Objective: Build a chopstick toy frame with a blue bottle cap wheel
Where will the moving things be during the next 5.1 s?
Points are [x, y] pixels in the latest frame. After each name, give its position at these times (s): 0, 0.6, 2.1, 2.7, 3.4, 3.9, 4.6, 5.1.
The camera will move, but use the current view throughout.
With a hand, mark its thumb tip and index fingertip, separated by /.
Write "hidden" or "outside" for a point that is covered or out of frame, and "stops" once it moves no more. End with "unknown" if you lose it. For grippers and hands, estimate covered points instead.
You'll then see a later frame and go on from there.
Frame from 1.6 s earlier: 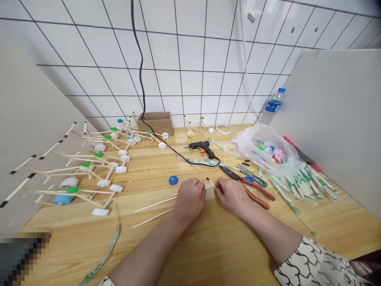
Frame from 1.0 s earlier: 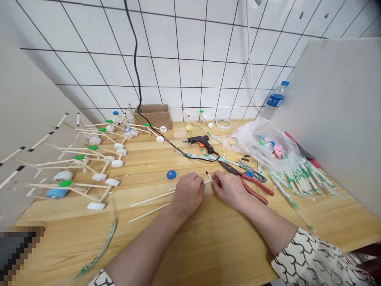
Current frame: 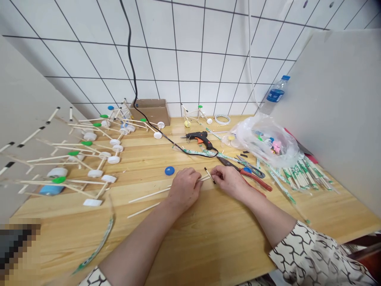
left hand: [200, 181]/[201, 182] [200, 179]/[201, 183] [200, 179]/[201, 183] [201, 180]/[201, 183] [195, 175]/[196, 178] [197, 176]/[198, 179] [199, 180]/[200, 182] [200, 182]/[201, 183]
right hand: [215, 177]/[211, 178] [213, 177]/[211, 178] [214, 177]/[211, 179] [214, 177]/[212, 179] [216, 173]/[215, 176] [226, 160]/[225, 161] [220, 169]/[219, 172] [217, 177]/[215, 180]

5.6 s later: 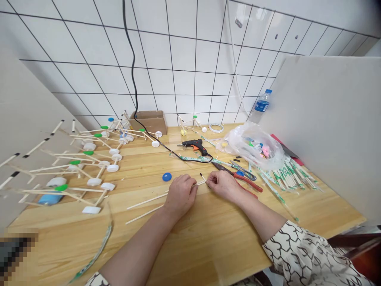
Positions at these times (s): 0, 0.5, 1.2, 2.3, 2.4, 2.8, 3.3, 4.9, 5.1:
left hand: [195, 185]/[197, 188] [196, 184]/[197, 188] [197, 184]/[197, 187] [197, 184]/[198, 187] [197, 184]/[198, 187] [197, 184]/[198, 187] [197, 184]/[197, 186] [190, 179]/[192, 181] [189, 178]/[191, 181]
right hand: [209, 182]/[209, 186] [209, 183]/[209, 186] [209, 183]/[209, 186] [209, 183]/[209, 185] [209, 183]/[209, 185] [210, 183]/[209, 185] [209, 182]/[209, 184] [204, 149]/[206, 148] [200, 146]/[203, 144]

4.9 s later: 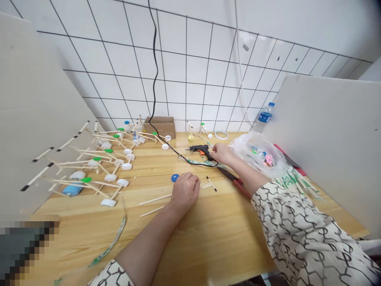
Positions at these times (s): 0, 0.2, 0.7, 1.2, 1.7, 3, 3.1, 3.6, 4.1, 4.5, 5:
black hot glue gun: [202, 149] [201, 149] [201, 143] [193, 126] [233, 130] [296, 157] [300, 154] [311, 146] [303, 147] [294, 147] [292, 144]
green and white chopstick wrapper: [199, 163] [199, 163] [199, 163] [199, 163] [199, 163] [202, 176] [201, 174] [194, 175] [193, 167] stops
green and white chopstick wrapper: hidden hidden hidden [215, 164] [215, 164] [215, 164] [215, 164] [220, 166] [219, 154] [214, 156] [214, 156]
left hand: [198, 181]/[199, 183] [197, 180]/[198, 183] [197, 180]/[198, 183] [199, 178]/[196, 165] [192, 171]/[194, 170] [199, 183]/[192, 182] [197, 181]/[192, 177] [209, 168]/[209, 167] [209, 153]/[208, 149] [200, 160]/[200, 158] [210, 189]/[201, 200]
right hand: [211, 154]/[212, 153] [206, 151]/[209, 150] [202, 149]/[204, 147] [201, 142]/[202, 140] [227, 153]/[226, 145] [263, 163]/[263, 169] [265, 162]/[265, 170] [277, 153]/[275, 165] [273, 153]/[273, 162] [265, 157]/[266, 162] [264, 155]/[262, 157]

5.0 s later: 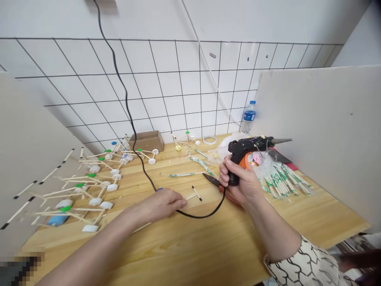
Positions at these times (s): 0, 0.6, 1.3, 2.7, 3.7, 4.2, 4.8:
black hot glue gun: [245, 149] [218, 160] [213, 168] [209, 185] [207, 188] stops
pair of long wooden chopsticks: [147, 219] [147, 219] [156, 217] stops
left hand: [187, 201]/[179, 214] [177, 200]/[178, 206] [184, 200]/[186, 203] stops
right hand: [226, 162]/[227, 163] [216, 177]/[213, 170] [208, 182]/[215, 181] [210, 199]/[212, 202] [207, 198]/[216, 205] stops

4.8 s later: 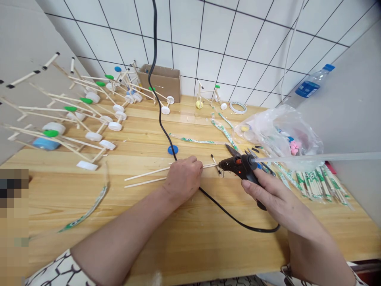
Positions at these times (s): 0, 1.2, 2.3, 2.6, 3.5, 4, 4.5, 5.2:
black hot glue gun: [242, 168] [241, 164] [243, 164] [243, 164] [233, 167] [231, 167] [236, 166] [237, 165]
right hand: [242, 181]/[247, 188] [241, 177]/[250, 188] [243, 177]/[246, 186] [243, 178]/[245, 187] [234, 180]/[227, 177] [233, 182]/[234, 187] [238, 179]/[236, 186] [239, 180]/[241, 185]

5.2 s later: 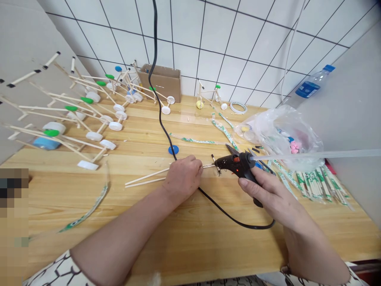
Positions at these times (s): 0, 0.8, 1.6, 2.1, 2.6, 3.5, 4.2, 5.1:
black hot glue gun: [238, 165] [240, 165] [236, 165] [235, 165] [236, 165] [234, 166] [230, 166] [239, 164]
right hand: [240, 179]/[241, 185] [242, 179]/[251, 189] [238, 179]/[238, 185] [238, 180]/[236, 183] [238, 179]/[240, 187] [236, 180]/[237, 186] [233, 181]/[234, 188] [240, 176]/[241, 186]

